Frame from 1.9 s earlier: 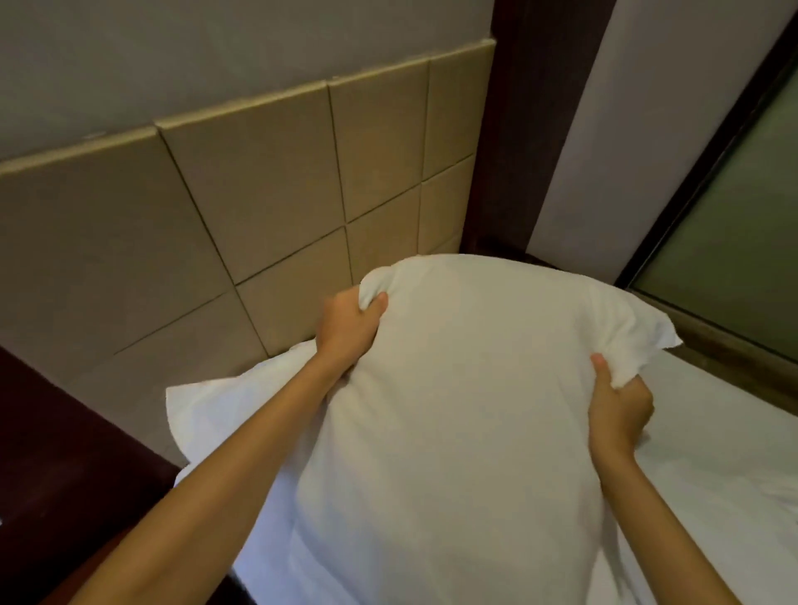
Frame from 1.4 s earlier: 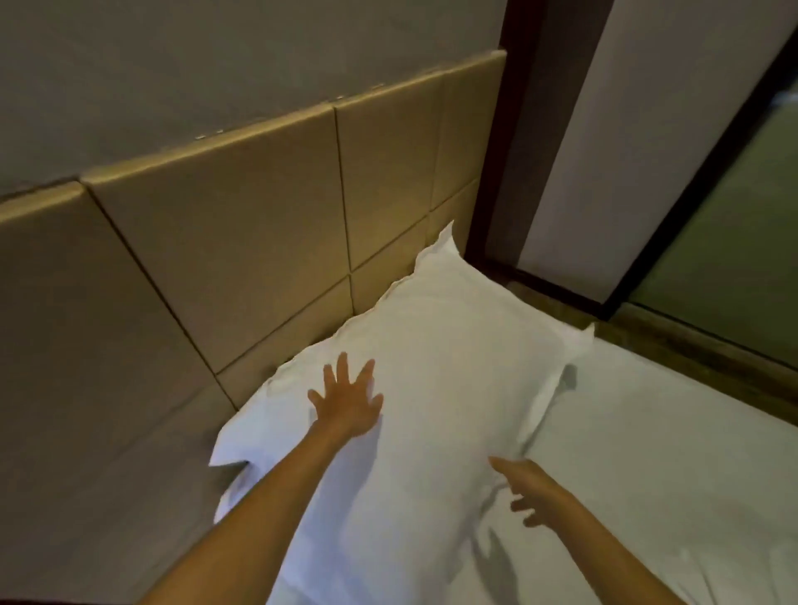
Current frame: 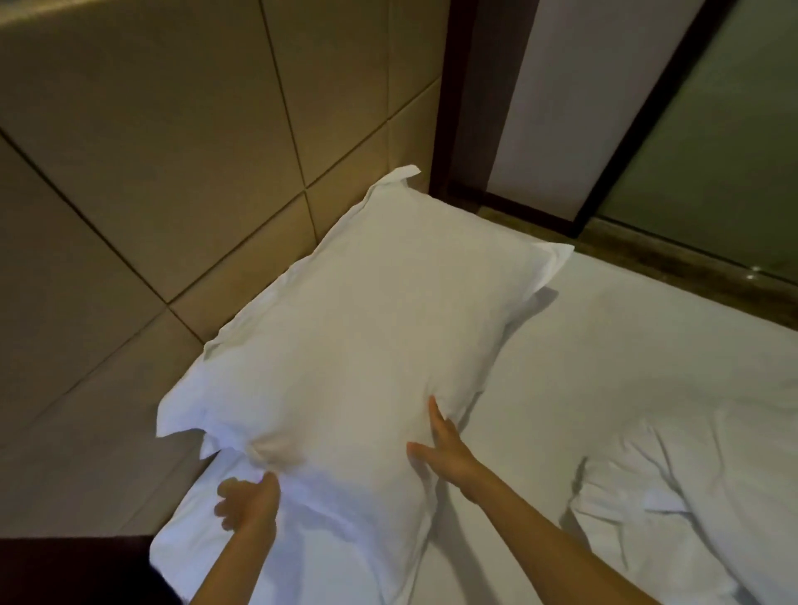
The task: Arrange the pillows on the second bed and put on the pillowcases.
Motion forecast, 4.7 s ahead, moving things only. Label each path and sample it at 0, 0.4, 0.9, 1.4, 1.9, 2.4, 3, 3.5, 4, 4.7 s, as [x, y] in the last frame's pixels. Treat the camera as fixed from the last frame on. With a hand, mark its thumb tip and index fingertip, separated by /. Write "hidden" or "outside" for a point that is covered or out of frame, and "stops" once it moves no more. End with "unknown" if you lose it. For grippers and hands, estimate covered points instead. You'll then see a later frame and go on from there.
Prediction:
white pillow: [362, 343] [388, 349] stops
white duvet: [704, 511] [704, 511] [704, 511] [740, 587] [757, 542] [744, 501] [759, 542] [753, 530] [609, 461] [622, 473]
left hand: [272, 481]/[247, 491] [390, 428]/[369, 407] outside outside outside outside outside outside outside outside
right hand: [403, 439]/[433, 396] [534, 446]/[534, 419] outside outside outside outside outside outside outside outside

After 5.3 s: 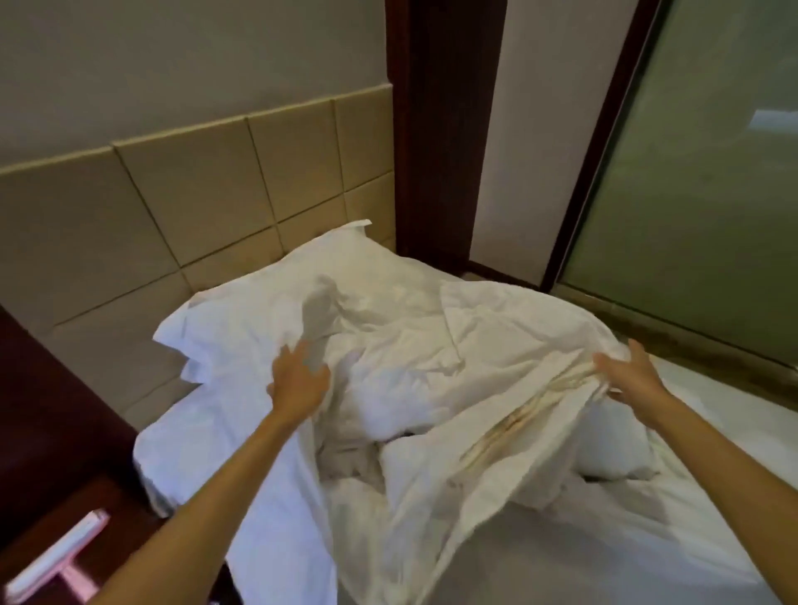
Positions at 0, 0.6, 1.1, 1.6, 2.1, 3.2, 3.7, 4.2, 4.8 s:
white duvet: [436, 424] [439, 450] [440, 457] [463, 400] [459, 465] [427, 503] [435, 532] [567, 564] outside
left hand: [331, 357]/[303, 338] [443, 505]/[439, 514] [488, 600]/[471, 576] [606, 553]/[514, 476] [560, 427]/[545, 385] outside unknown
right hand: [591, 349]/[622, 339] [473, 591]/[472, 562] outside [685, 280]/[681, 261] [553, 271]/[559, 264] outside/[545, 534] outside outside unknown

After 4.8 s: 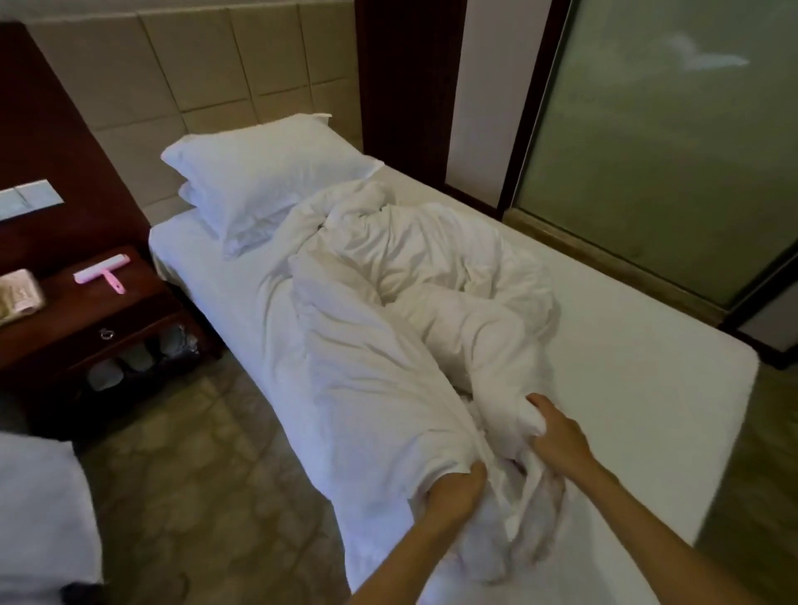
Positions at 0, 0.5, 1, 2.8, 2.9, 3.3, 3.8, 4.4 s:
white duvet: [405, 343] [422, 368] [484, 405] [585, 351] [585, 351] [585, 351] [512, 366] [545, 363]
left hand: [480, 455]/[447, 462] [491, 523]/[445, 529] [719, 593]/[675, 602] unknown
right hand: [521, 430]/[526, 395] [615, 549]/[611, 487] outside outside outside outside [637, 521]/[591, 483] [635, 535]/[625, 533]

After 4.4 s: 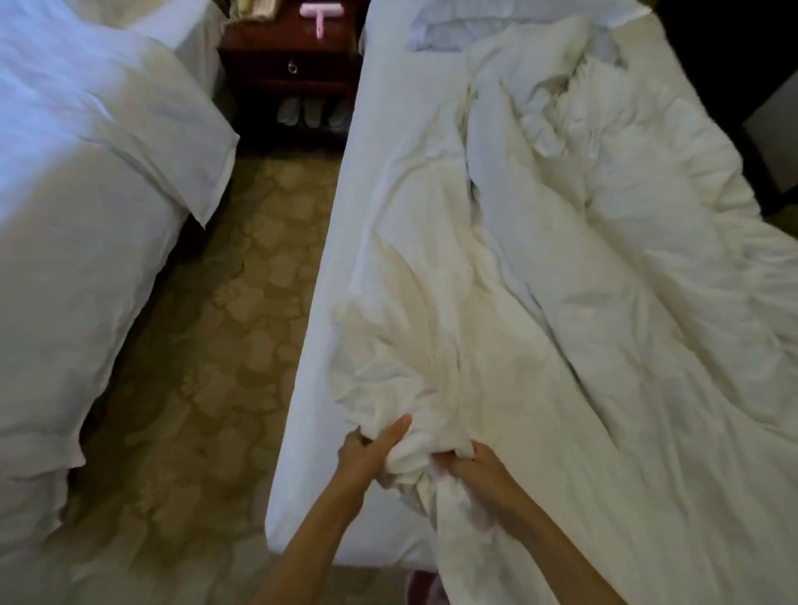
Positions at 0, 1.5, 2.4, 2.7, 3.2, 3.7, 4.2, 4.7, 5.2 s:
white duvet: [567, 306] [355, 478] [500, 350] [500, 350] [504, 328] [455, 278] [552, 402] stops
left hand: [413, 414]/[388, 416] outside unknown
right hand: [432, 454]/[430, 448] outside outside [191, 453]/[213, 445] [295, 344]/[327, 350] [248, 289]/[280, 304] [188, 209]/[217, 228] [278, 129]/[300, 141] [469, 33]/[485, 39]

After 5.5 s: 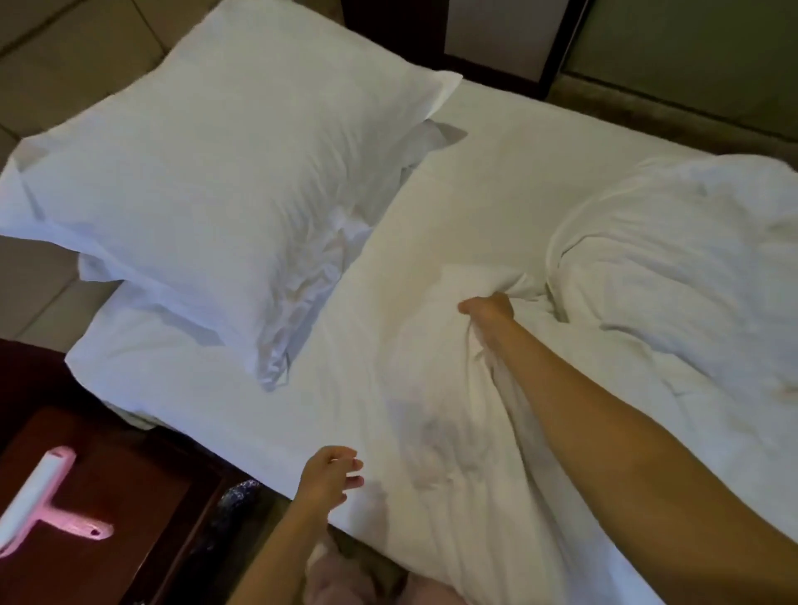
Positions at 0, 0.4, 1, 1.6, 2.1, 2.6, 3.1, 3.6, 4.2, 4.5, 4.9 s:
white duvet: [617, 368] [628, 428] [563, 371] [582, 375] [621, 285] [477, 261] [507, 291] [586, 331] [598, 358] [601, 367] [357, 356]
left hand: [349, 458]/[357, 458] [413, 400]/[393, 405] [280, 365]/[327, 329] [294, 260]/[324, 324] outside [237, 161]/[244, 153] [400, 361]/[411, 354] [377, 378]/[347, 393] [411, 433]/[383, 425] [456, 441]/[449, 439] outside
right hand: [452, 304]/[481, 300] [329, 528]/[332, 465] [411, 164]/[447, 214] [311, 353]/[332, 313] [347, 258]/[400, 173] [399, 244]/[426, 192] [367, 308]/[421, 298] [552, 403]/[553, 394] [512, 503]/[518, 485] [518, 536]/[529, 526] [199, 392]/[238, 349]

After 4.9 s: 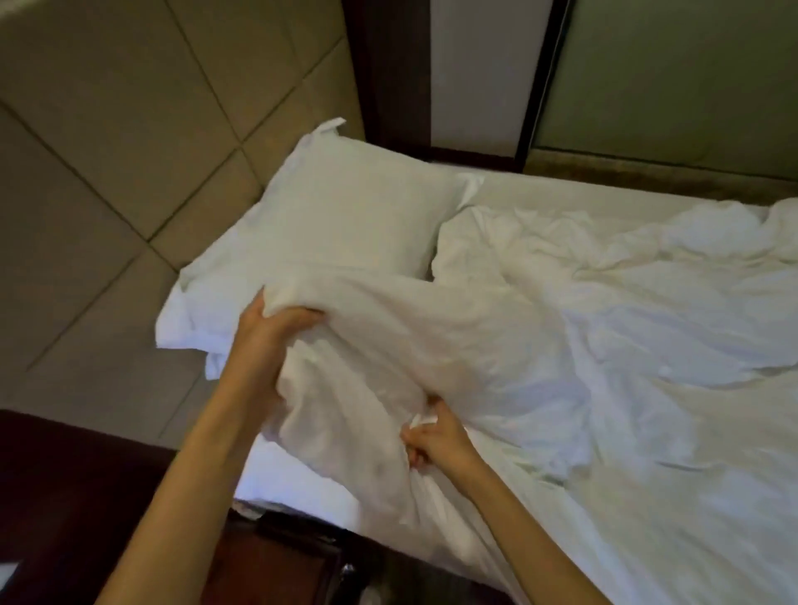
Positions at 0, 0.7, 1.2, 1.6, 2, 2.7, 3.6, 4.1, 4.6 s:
white duvet: [561, 380] [260, 488] [295, 431] [174, 390] [316, 376] [441, 299] [556, 242] [557, 249] [550, 223]
left hand: [320, 315]/[314, 281] outside outside outside [89, 483]/[69, 481] [306, 240]/[295, 227] [456, 296]/[429, 286] [485, 314]/[492, 315] [455, 243]/[465, 239]
right hand: [403, 441]/[415, 404] [283, 326]/[272, 300] [299, 306]/[315, 294] [178, 182]/[171, 166] [229, 316]/[211, 270] [433, 227]/[429, 219] [466, 294]/[481, 304] [479, 287]/[482, 258] [581, 211]/[604, 230]

